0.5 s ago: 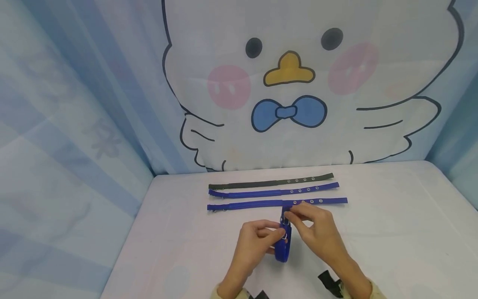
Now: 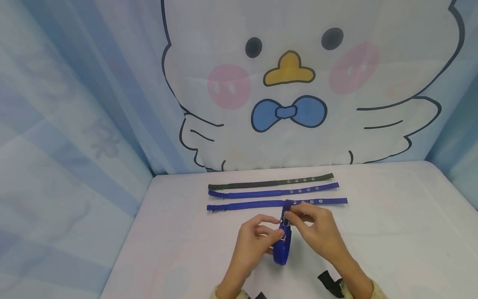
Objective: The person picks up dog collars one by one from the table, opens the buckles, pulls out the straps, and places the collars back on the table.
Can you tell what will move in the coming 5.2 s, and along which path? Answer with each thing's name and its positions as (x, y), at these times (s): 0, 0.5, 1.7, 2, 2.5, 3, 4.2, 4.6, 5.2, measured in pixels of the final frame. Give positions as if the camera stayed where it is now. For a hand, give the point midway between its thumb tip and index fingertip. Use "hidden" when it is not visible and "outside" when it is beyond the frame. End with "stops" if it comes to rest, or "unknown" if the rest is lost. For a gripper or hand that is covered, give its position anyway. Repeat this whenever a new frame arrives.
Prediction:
blue dog collar: (281, 251) (284, 253) (287, 261) (287, 260) (286, 259) (284, 259) (286, 253) (285, 248) (285, 239)
left hand: (283, 224) (285, 226) (283, 227) (277, 224) (272, 222) (270, 222) (259, 214) (252, 211) (246, 210)
right hand: (287, 213) (286, 214) (286, 218) (287, 217) (289, 223) (291, 225) (299, 226) (303, 225) (310, 217)

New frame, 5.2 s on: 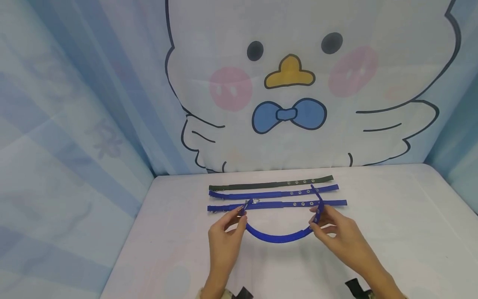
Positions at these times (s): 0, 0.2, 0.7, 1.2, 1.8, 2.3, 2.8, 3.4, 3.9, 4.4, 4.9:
blue dog collar: (285, 239) (287, 242) (286, 260) (288, 265) (287, 262) (283, 258) (276, 246) (275, 241) (274, 233) (274, 227) (274, 223)
left hand: (246, 211) (246, 211) (246, 212) (248, 214) (244, 212) (236, 206) (226, 204) (217, 203) (212, 204) (210, 206) (211, 210)
right hand: (309, 218) (313, 215) (319, 203) (287, 212) (260, 234) (265, 242) (274, 246) (287, 248) (301, 242) (319, 237) (330, 227)

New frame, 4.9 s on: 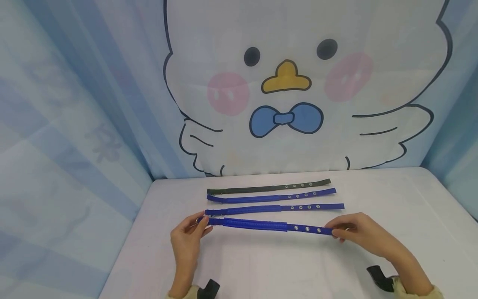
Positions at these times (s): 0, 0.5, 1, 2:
right hand: (327, 231) (329, 219) (325, 212) (329, 210)

